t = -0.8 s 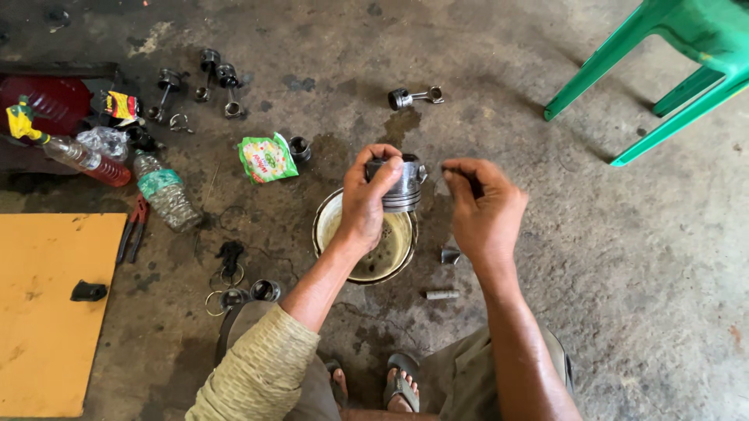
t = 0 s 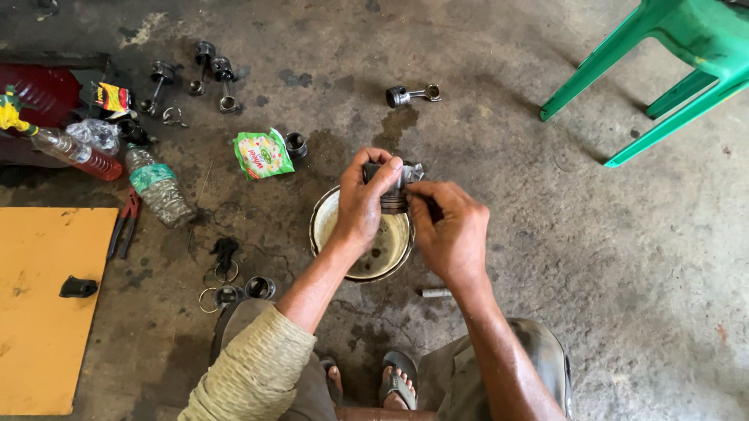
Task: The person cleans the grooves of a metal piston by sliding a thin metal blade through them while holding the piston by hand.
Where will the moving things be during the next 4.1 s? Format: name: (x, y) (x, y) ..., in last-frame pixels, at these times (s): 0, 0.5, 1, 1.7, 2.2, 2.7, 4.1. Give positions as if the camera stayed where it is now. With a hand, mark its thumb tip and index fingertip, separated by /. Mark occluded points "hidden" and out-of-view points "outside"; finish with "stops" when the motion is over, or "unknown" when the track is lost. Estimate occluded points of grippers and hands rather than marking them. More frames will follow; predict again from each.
grooved silver piston: (394, 186) (398, 188) (397, 201) (393, 207) (395, 191) (395, 190) (402, 178)
thin dark metal blade: (414, 193) (422, 189) (422, 193) (421, 188) (469, 181) (425, 187) (435, 187)
left hand: (396, 164)/(396, 165) (402, 168)/(393, 172) (406, 172)/(405, 188) (404, 175)/(410, 188) (397, 159)/(398, 171) (406, 167)/(398, 170) (421, 179)/(396, 169)
right hand: (415, 196)/(415, 186) (422, 190)/(425, 181) (437, 201)/(418, 195) (430, 217)/(419, 199) (471, 186)/(475, 172) (419, 196)/(428, 176) (427, 187)/(431, 183)

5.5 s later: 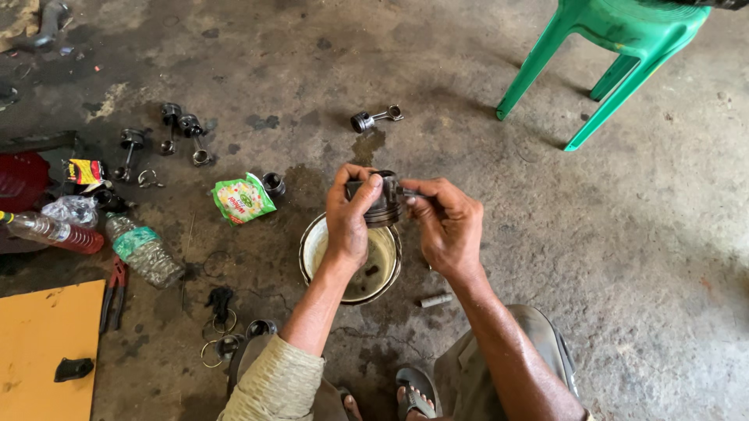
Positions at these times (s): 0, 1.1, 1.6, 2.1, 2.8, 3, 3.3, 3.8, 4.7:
thin dark metal blade: (411, 193) (411, 194) (427, 190) (428, 184) (438, 179) (420, 198) (411, 188) (402, 213) (405, 215)
left hand: (376, 182)/(369, 187) (385, 187)/(379, 194) (363, 173)/(375, 169) (371, 180)/(395, 179) (374, 183)/(391, 169) (376, 188)/(395, 174) (380, 187)/(388, 180) (381, 187)/(383, 194) (381, 186)/(380, 200)
right hand: (410, 194)/(405, 183) (418, 198)/(415, 195) (423, 192)/(423, 188) (425, 186)/(424, 184) (433, 184)/(435, 181) (415, 196)/(417, 194) (404, 188)/(410, 186) (398, 206)/(402, 209) (401, 201)/(406, 206)

